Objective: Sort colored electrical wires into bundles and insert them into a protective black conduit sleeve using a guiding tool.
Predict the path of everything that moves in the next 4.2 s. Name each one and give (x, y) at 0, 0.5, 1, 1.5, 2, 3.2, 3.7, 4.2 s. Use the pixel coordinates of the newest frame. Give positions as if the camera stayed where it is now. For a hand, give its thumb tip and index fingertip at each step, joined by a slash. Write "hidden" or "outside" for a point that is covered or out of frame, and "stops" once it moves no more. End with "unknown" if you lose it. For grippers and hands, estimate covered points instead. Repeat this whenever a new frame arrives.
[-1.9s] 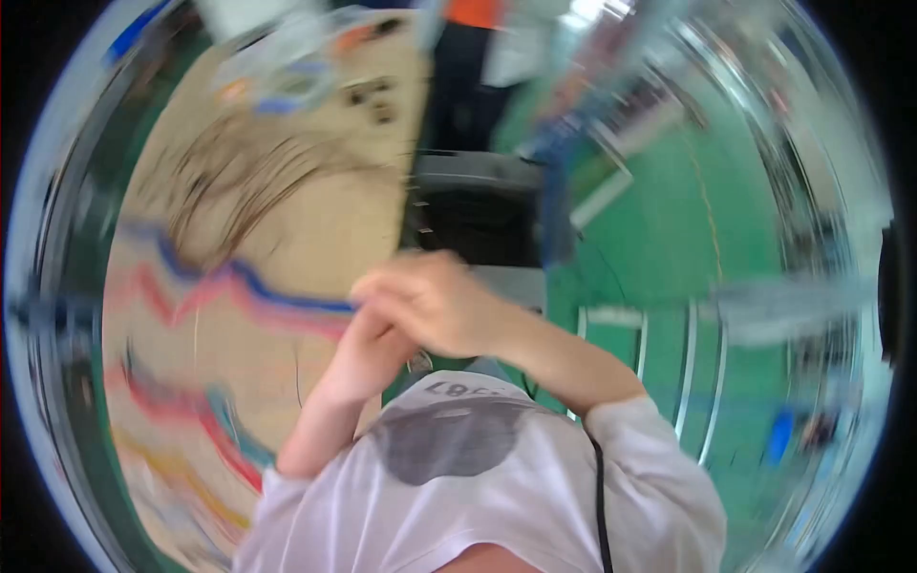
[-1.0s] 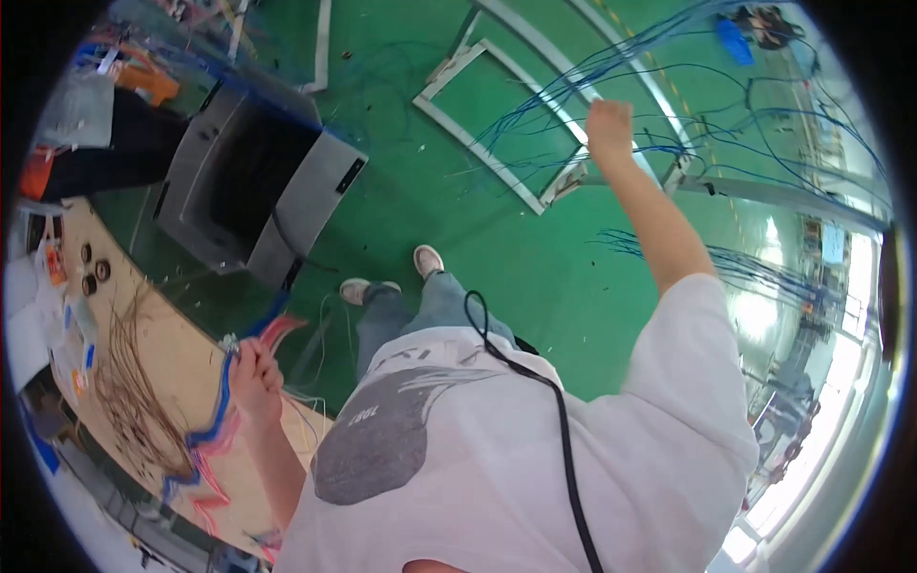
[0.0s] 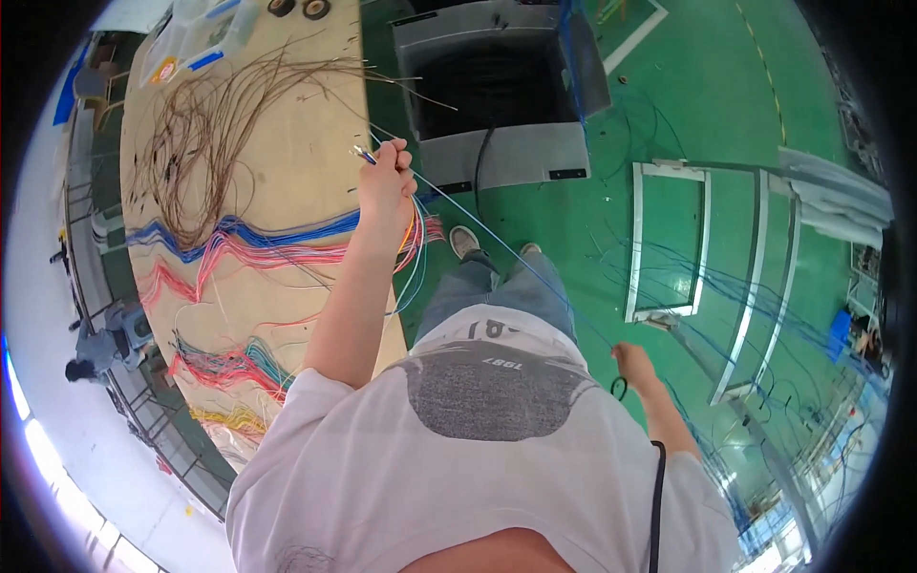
multicolored wire bundle with metal terminals: (370, 160) (304, 176) (398, 202) (447, 156) (413, 185) (369, 209) (399, 249) (369, 252)
black conduit sleeve: (480, 162) (480, 162) (481, 142) outside outside (397, 322) (243, 234) (382, 20)
left hand: (389, 143)/(404, 146) (312, 159)/(332, 155) (421, 196)/(436, 202) (471, 149)/(482, 169) (438, 178)/(448, 155) (389, 247)/(399, 259) (399, 281)/(430, 294) (370, 275)/(386, 290)
right hand: (618, 353)/(616, 354) (607, 293)/(608, 292) (475, 168)/(479, 176) (506, 47)/(490, 59) (404, 160)/(402, 153) (399, 231)/(375, 212) (396, 248)/(370, 195) (509, 46)/(432, 77)

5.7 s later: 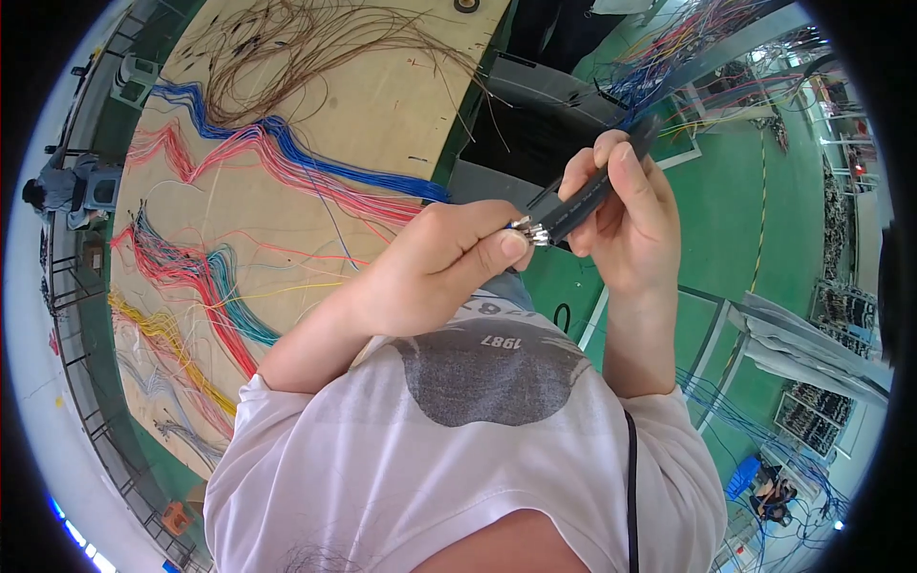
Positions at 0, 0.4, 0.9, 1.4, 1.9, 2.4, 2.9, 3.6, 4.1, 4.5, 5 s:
multicolored wire bundle with metal terminals: (524, 232) (510, 195) (513, 177) (526, 188) (547, 186) (540, 183) (533, 205) (550, 195) (376, 241) (379, 244) (518, 217)
black conduit sleeve: (609, 172) (653, 174) (649, 164) (624, 154) (625, 161) (644, 164) (641, 175) (638, 163) (637, 166) (644, 175) (633, 207)
left hand: (527, 246)/(510, 262) (512, 205)/(500, 219) (519, 186)/(520, 192) (533, 203)/(503, 204) (550, 209)/(520, 204) (546, 202)/(532, 184) (535, 207)/(526, 226) (550, 198)/(536, 232) (549, 205)/(538, 205) (559, 208)/(556, 188) (499, 106)/(540, 154)
right hand: (634, 151)/(605, 167) (613, 163)/(596, 159) (608, 150)/(585, 150) (618, 150)/(587, 147) (649, 158)/(611, 143) (641, 155)/(609, 145) (624, 177)/(606, 164) (633, 159)/(606, 155) (617, 161)/(596, 160) (598, 173)/(582, 167) (568, 206)/(559, 187)

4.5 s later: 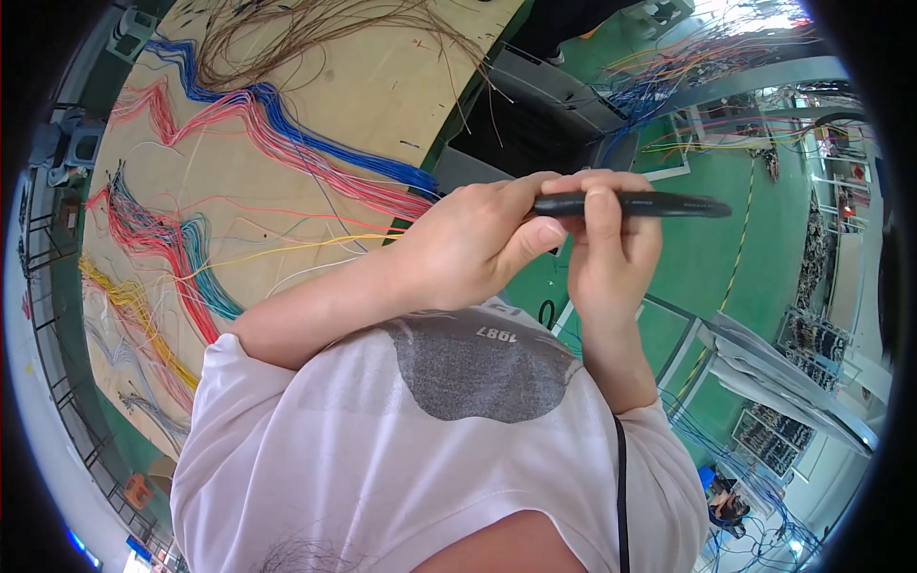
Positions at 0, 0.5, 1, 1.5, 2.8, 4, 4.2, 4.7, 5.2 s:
multicolored wire bundle with metal terminals: (370, 238) (517, 225) (546, 218) (487, 238) (646, 169) (591, 109) (564, 102) hidden (762, 182)
black conduit sleeve: (652, 203) (636, 234) (647, 208) (620, 179) (796, 223) (731, 91) (692, 36) hidden hidden
left hand: (565, 226)/(559, 199) (517, 108)/(545, 160) (551, 217)/(539, 238) (538, 159)/(555, 204) (611, 174)/(592, 190) (566, 138)/(548, 170) (556, 96)/(556, 117) outside unknown
right hand: (606, 194)/(590, 184) (572, 223)/(565, 201) (595, 201)/(581, 189) (581, 195)/(554, 193) (755, 183)/(732, 177) (708, 75)/(677, 73) (629, 51)/(598, 69) unknown

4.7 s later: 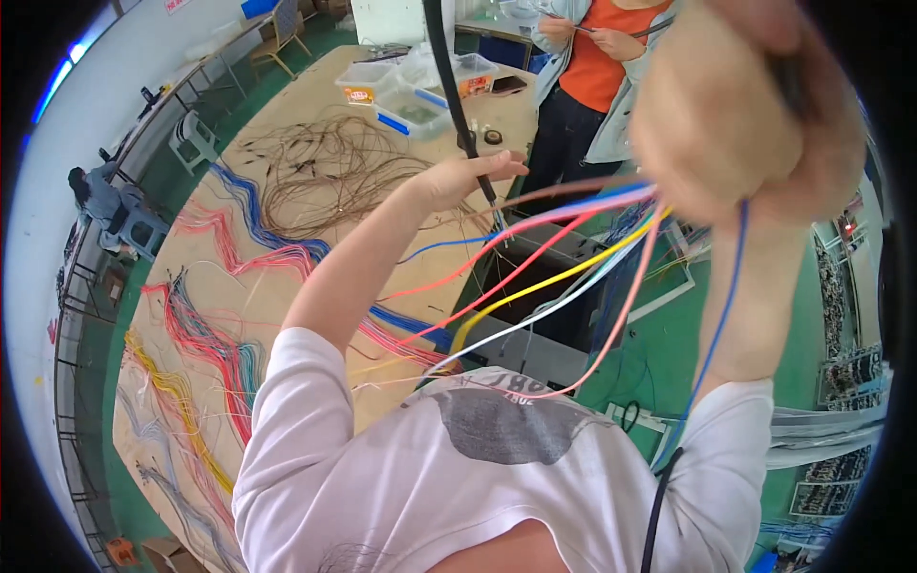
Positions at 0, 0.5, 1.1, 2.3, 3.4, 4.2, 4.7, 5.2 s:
multicolored wire bundle with metal terminals: (602, 229) (721, 265) (596, 294) (709, 317) (666, 426) (837, 182) (832, 124) (756, 199)
black conduit sleeve: (441, 57) outside outside (669, 63) (697, 197) hidden (806, 69) (750, 86)
left hand: (520, 156)/(529, 163) (349, 40)/(375, 33) (496, 8)/(516, 12) (415, 223)/(409, 241) (514, 0)/outside outside (668, 105)/(644, 111) (671, 110)/(647, 122)

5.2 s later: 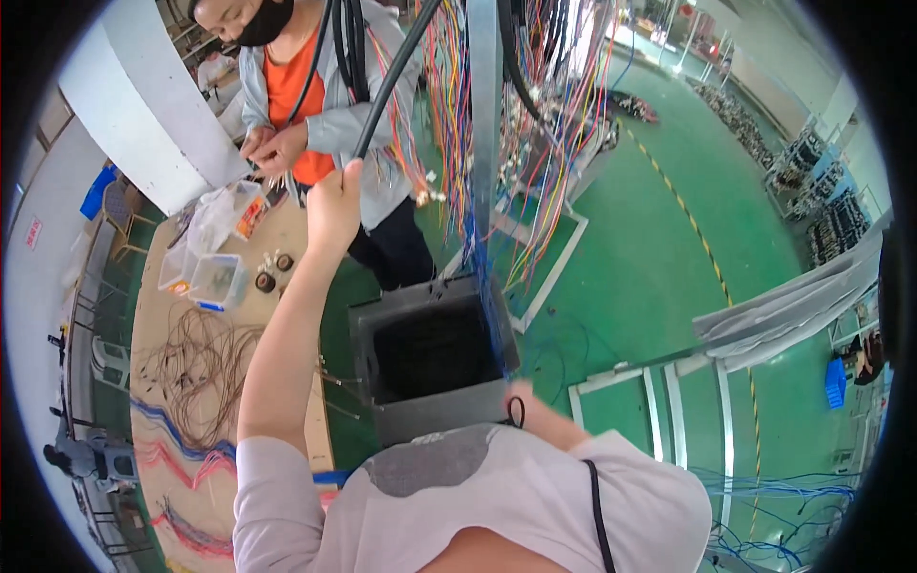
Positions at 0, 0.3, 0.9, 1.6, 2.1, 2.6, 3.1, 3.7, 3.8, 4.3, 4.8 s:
multicolored wire bundle with metal terminals: (580, 129) (572, 201) (561, 231) stops
black conduit sleeve: (404, 57) (428, 112) (550, 102) stops
small bunch of brown, blue and pink wires: hidden hidden hidden (286, 391) (267, 403) (312, 446) (335, 451) (321, 450) (328, 460) (310, 487) (282, 482)
left hand: (363, 163)/(355, 192) (381, 168)/(374, 188) (373, 445)/(375, 444) (268, 410)/(254, 399) (238, 406)/(231, 400) (314, 462)/(312, 456) (350, 494)/(349, 496) (343, 486)/(349, 489) (341, 491)/(346, 492) (306, 500)/(308, 491) (295, 507)/(303, 500)
right hand: (516, 388)/(514, 391) (643, 101)/(638, 102) (494, 426)/(500, 420) (335, 402)/(321, 387) (282, 403)/(276, 393) (307, 444)/(306, 439) (338, 460)/(345, 453) (307, 452)/(317, 457) (321, 464)/(329, 468) (300, 491)/(308, 497) (248, 445)/(255, 450)

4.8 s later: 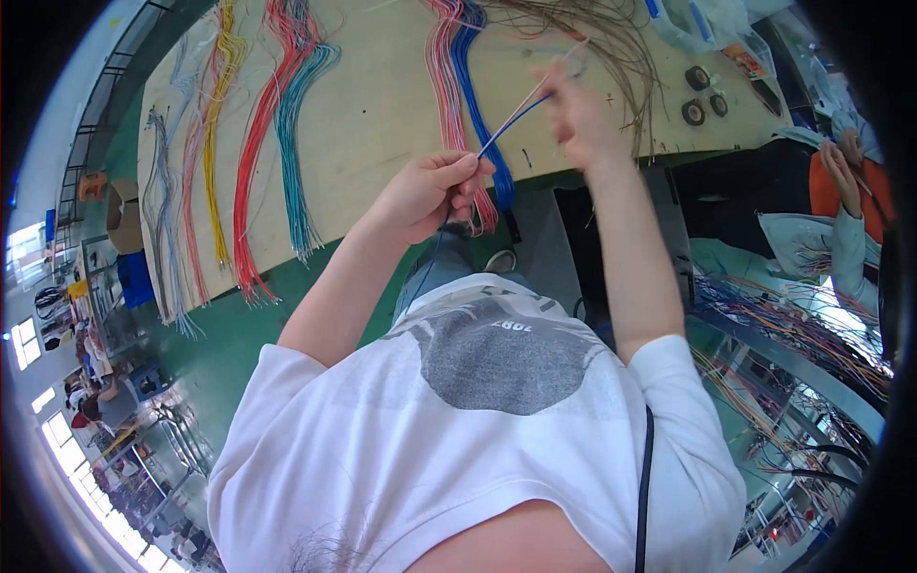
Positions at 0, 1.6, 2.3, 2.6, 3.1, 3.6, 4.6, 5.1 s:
small bunch of brown, blue and pink wires: (504, 129) (612, 171) (441, 149) (367, 216) (369, 210) (384, 201) (325, 193) (364, 194)
left hand: (474, 159)/(491, 171) (547, 145)/(577, 177) (310, 209)/(303, 208) (323, 219)/(317, 216) (279, 197)/(276, 193) (275, 156)/(276, 161) (310, 182)/(332, 188) (258, 222)/(258, 224)
right hand: (552, 70)/(535, 77) (633, 147)/(616, 162) (426, 155)/(425, 190) (355, 213)/(347, 235) (358, 206)/(350, 227) (372, 194)/(360, 212) (306, 205)/(310, 208) (352, 182)/(352, 196)

